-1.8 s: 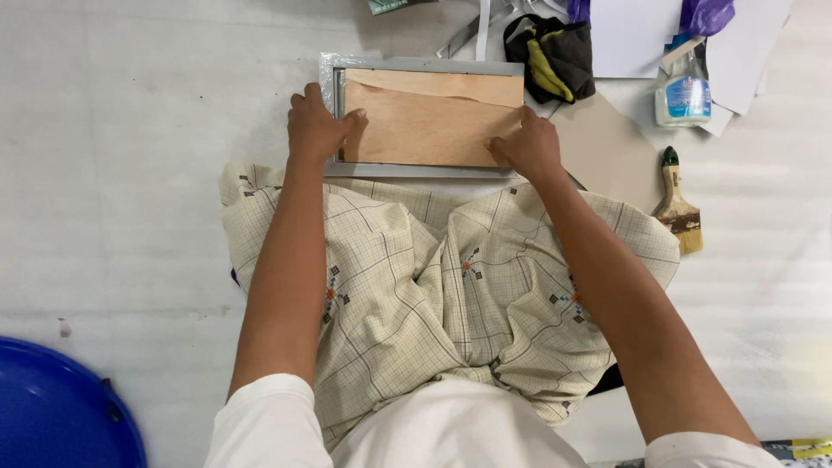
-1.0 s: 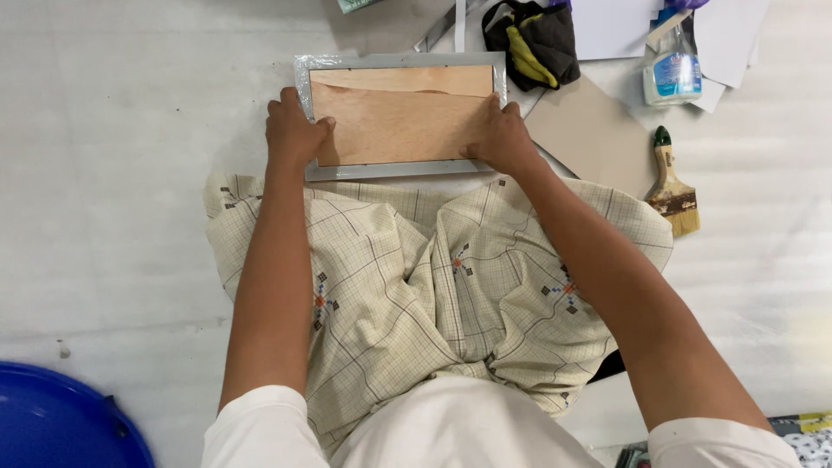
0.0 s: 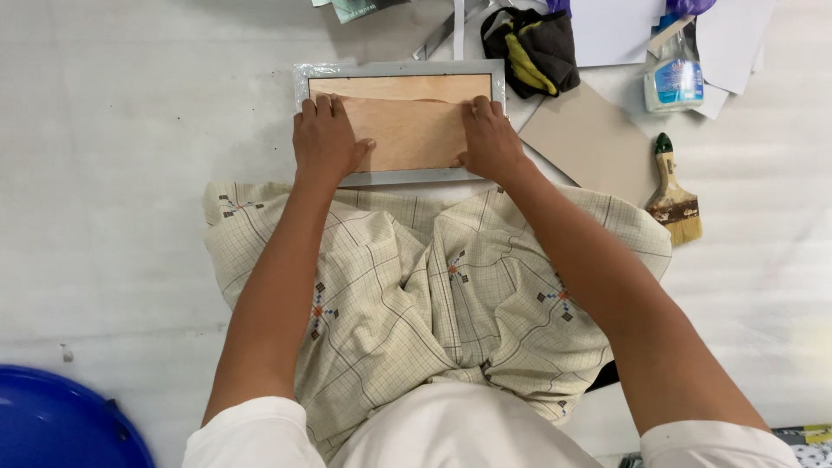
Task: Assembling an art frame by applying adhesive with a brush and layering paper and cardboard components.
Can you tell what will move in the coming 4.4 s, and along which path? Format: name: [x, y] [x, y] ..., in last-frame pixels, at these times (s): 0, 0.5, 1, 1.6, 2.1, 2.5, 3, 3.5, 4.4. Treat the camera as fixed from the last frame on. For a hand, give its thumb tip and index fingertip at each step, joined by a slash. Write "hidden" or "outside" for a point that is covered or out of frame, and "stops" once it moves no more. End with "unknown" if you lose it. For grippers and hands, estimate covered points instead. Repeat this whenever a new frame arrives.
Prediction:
silver picture frame: [400, 122] [404, 119] [401, 118] [408, 122] [404, 124] [404, 120] [417, 117] [401, 119] [404, 122]
plywood backing board: [400, 124] [404, 119] [401, 119] [408, 122] [404, 124] [404, 120] [417, 117] [401, 119] [404, 122]
left hand: [366, 142]/[336, 100] [365, 179]/[352, 106] [362, 168]/[349, 105] [350, 152]/[342, 89] [348, 160]/[346, 73] [347, 157]/[347, 69] [344, 142]/[306, 98] [343, 156]/[316, 130] [342, 146]/[317, 134]
right hand: [457, 164]/[467, 108] [454, 167]/[448, 119] [454, 166]/[446, 120] [456, 145]/[456, 87] [453, 149]/[450, 71] [458, 147]/[449, 73] [508, 127]/[506, 101] [499, 142]/[496, 119] [499, 133]/[504, 117]

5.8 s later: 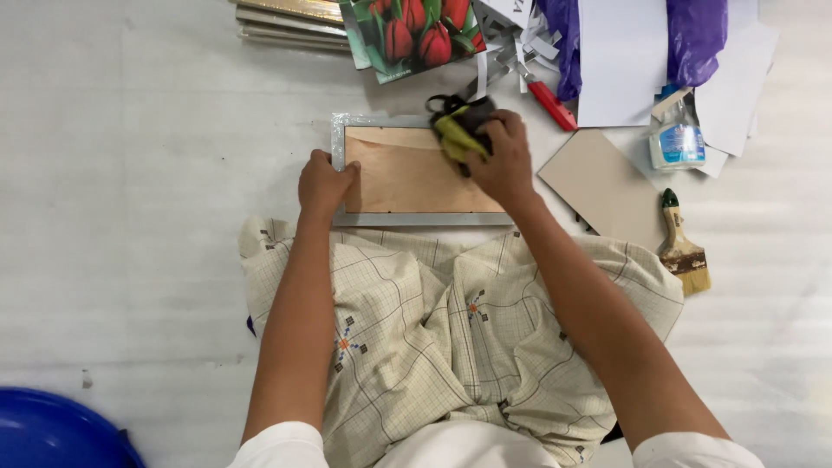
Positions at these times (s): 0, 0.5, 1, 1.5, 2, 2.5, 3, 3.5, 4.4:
dark grey and yellow cloth: [465, 129] [385, 181] [475, 155] [588, 132] stops
right hand: [471, 154]/[480, 134] [381, 213]/[366, 176] [467, 172]/[462, 149] [516, 190]/[506, 165] [500, 202]/[495, 177] [507, 171]/[523, 160] [503, 168]/[523, 161] [511, 158]/[524, 153] [529, 143]/[545, 128]

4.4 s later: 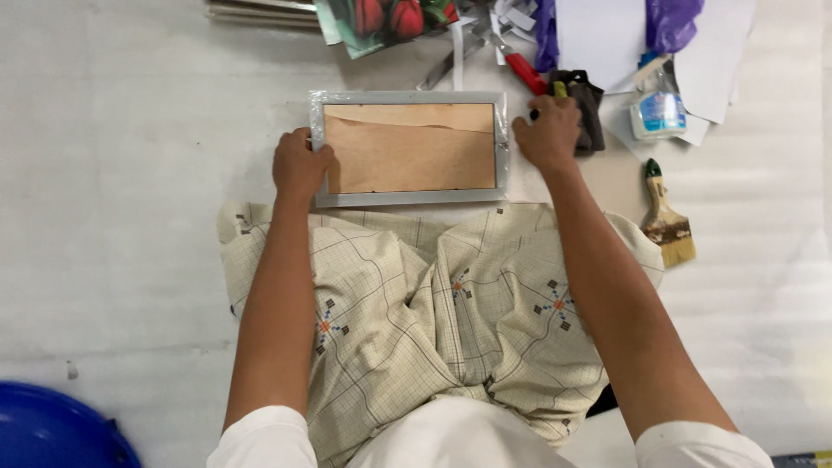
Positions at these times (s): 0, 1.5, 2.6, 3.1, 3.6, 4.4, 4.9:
dark grey and yellow cloth: [571, 112] [588, 118] [609, 139] stops
bunch of tulip print sheets: [393, 20] [393, 20] outside outside outside outside [593, 20]
left hand: [327, 152]/[313, 139] [338, 160]/[314, 145] [344, 135]/[324, 160] [347, 134]/[327, 160] [349, 141]/[327, 153] [343, 140]/[323, 151] [334, 151]/[320, 143]
right hand: [517, 122]/[532, 107] [552, 131]/[562, 95] outside outside [418, 14]/[415, 28] [597, 31]/[586, 49] [502, 159]/[513, 168]

